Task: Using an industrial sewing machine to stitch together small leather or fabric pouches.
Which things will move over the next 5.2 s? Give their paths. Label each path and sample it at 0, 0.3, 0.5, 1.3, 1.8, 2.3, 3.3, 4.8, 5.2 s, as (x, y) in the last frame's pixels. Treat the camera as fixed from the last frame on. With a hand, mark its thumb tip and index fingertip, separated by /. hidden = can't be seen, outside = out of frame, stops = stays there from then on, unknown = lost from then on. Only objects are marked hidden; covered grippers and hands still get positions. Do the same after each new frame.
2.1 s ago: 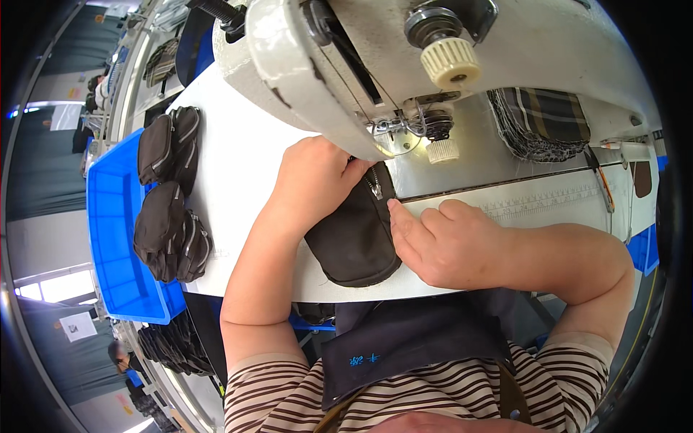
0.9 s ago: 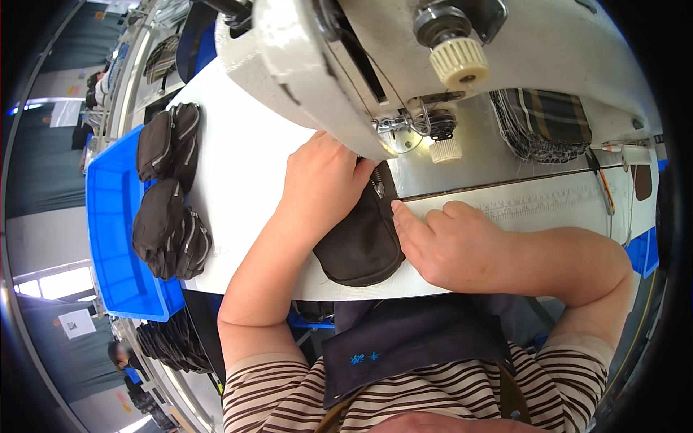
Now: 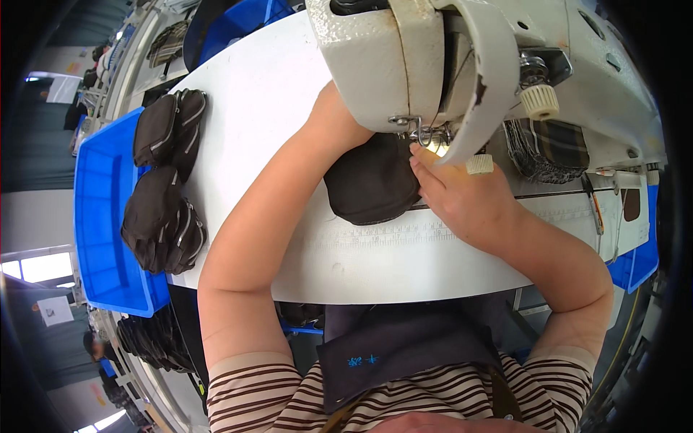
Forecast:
black zippered fabric pouch: (370, 168) (363, 157) (362, 154) (361, 150) (361, 138) (356, 144) (353, 130) (344, 129) (342, 130)
left hand: (379, 109)/(385, 93) (402, 204)/(400, 169) (386, 194)/(397, 165) (391, 192)/(405, 165) (383, 185)/(403, 151) (386, 166)/(400, 150) (389, 155)/(391, 146) (390, 146)/(393, 137) (389, 143)/(391, 135)
right hand: (437, 190)/(414, 162) (421, 193)/(425, 173) (424, 197)/(429, 184) (435, 202)/(420, 184) (426, 196)/(413, 173) (434, 202)/(412, 179) (418, 193)/(415, 166) (408, 202)/(406, 161) (408, 202)/(405, 159)

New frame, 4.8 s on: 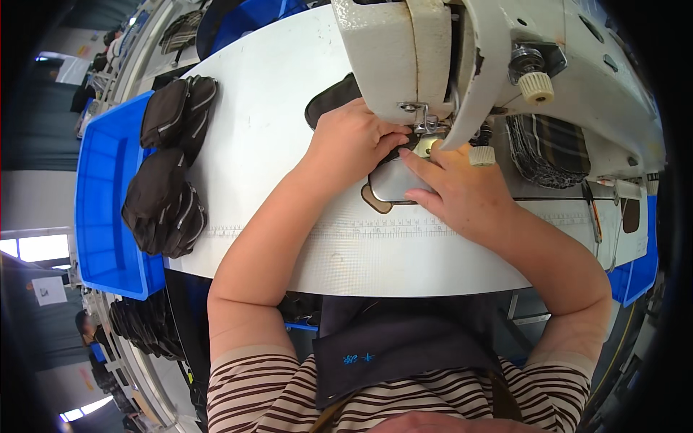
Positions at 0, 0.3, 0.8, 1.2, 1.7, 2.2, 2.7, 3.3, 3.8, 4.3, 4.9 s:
black zippered fabric pouch: (354, 121) (353, 122) (349, 125) (355, 141) (359, 144) (359, 145) (361, 145) (360, 143) (360, 144) (358, 150) (363, 154)
left hand: (398, 141)/(401, 133) (397, 139)/(399, 131) (399, 143)/(395, 131) (383, 186)/(393, 150) (367, 170)/(385, 143) (366, 169)/(383, 143) (366, 185)/(389, 150) (369, 190)/(404, 159) (397, 173)/(416, 153) (393, 165)/(411, 146) (406, 177)/(408, 142)
right hand: (413, 198)/(412, 157) (412, 198)/(412, 155) (413, 194)/(415, 155) (433, 181)/(418, 156) (430, 202)/(407, 185) (413, 212)/(389, 196) (416, 203)/(407, 174) (410, 212)/(418, 190) (409, 213)/(417, 186) (409, 215)/(420, 186) (423, 214)/(427, 183)

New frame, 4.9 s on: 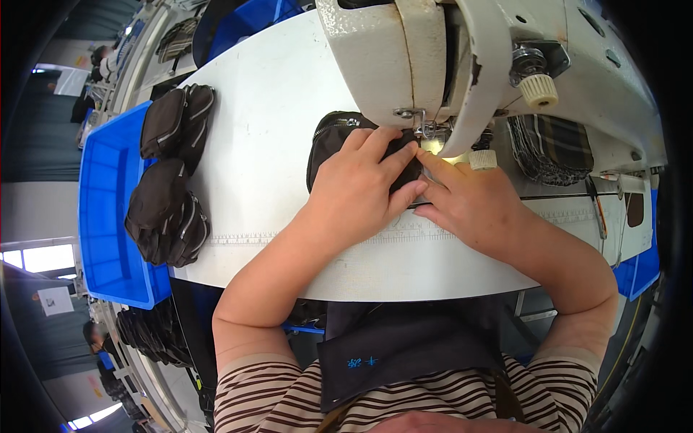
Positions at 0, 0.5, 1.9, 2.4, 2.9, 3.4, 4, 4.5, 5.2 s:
black zippered fabric pouch: (363, 159) (361, 156) (367, 164) (366, 152) (365, 150) (362, 142) (364, 137) stops
left hand: (407, 181)/(407, 145) (392, 193)/(407, 166) (394, 208)/(417, 170) (395, 190)/(413, 160) (390, 189)/(417, 163) (406, 193)/(411, 162) (297, 426)/(363, 418) (372, 257)/(387, 246) (397, 157)/(408, 144)
right hand: (426, 216)/(428, 185) (426, 210)/(423, 178) (434, 215)/(437, 200) (443, 201)/(433, 188) (442, 205)/(425, 186) (442, 188)/(423, 169) (444, 185)/(424, 168) (446, 188)/(423, 168) (439, 186)/(426, 173)

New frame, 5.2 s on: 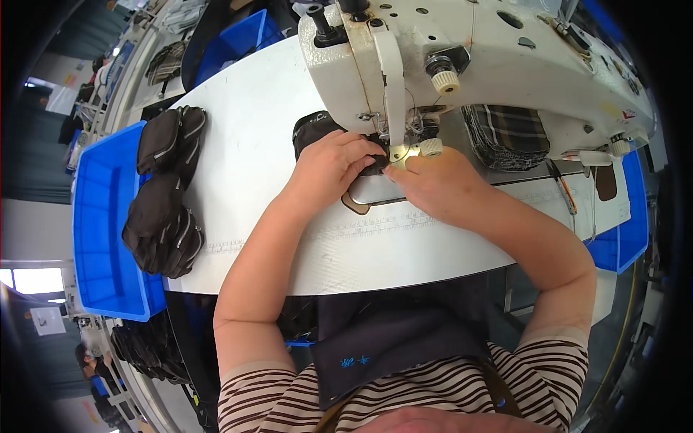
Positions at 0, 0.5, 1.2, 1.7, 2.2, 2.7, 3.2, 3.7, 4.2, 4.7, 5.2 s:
left hand: (370, 162)/(378, 151) (363, 163)/(375, 152) (370, 168)/(379, 155) (355, 168)/(380, 156) (360, 173)/(379, 160) (368, 171)/(378, 159) (369, 162)/(376, 154) (365, 156)/(369, 147) (363, 155)/(371, 146) (371, 160)/(377, 150) (373, 160)/(374, 152)
right hand: (410, 185)/(397, 174) (384, 203)/(391, 177) (390, 209)/(382, 181) (388, 211)/(394, 184) (393, 207)/(385, 176) (394, 207)/(395, 178) (395, 188)/(393, 164) (398, 197)/(378, 170) (394, 196)/(382, 167) (400, 197)/(386, 169) (398, 195)/(387, 171)

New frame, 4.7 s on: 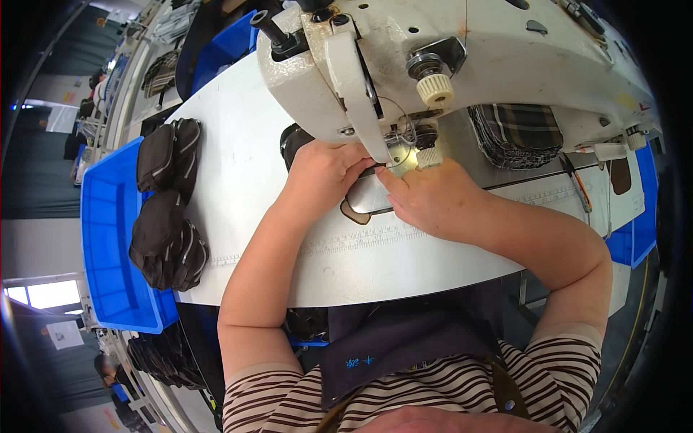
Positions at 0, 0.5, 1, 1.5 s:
black zippered fabric pouch: (327, 149) (327, 151) (324, 153) (329, 168)
left hand: (370, 163)/(376, 153) (372, 163)/(373, 154) (370, 156)/(369, 146) (366, 196)/(365, 156)
right hand: (403, 200)/(386, 172) (401, 199)/(388, 174) (401, 183)/(385, 159) (404, 186)/(386, 163)

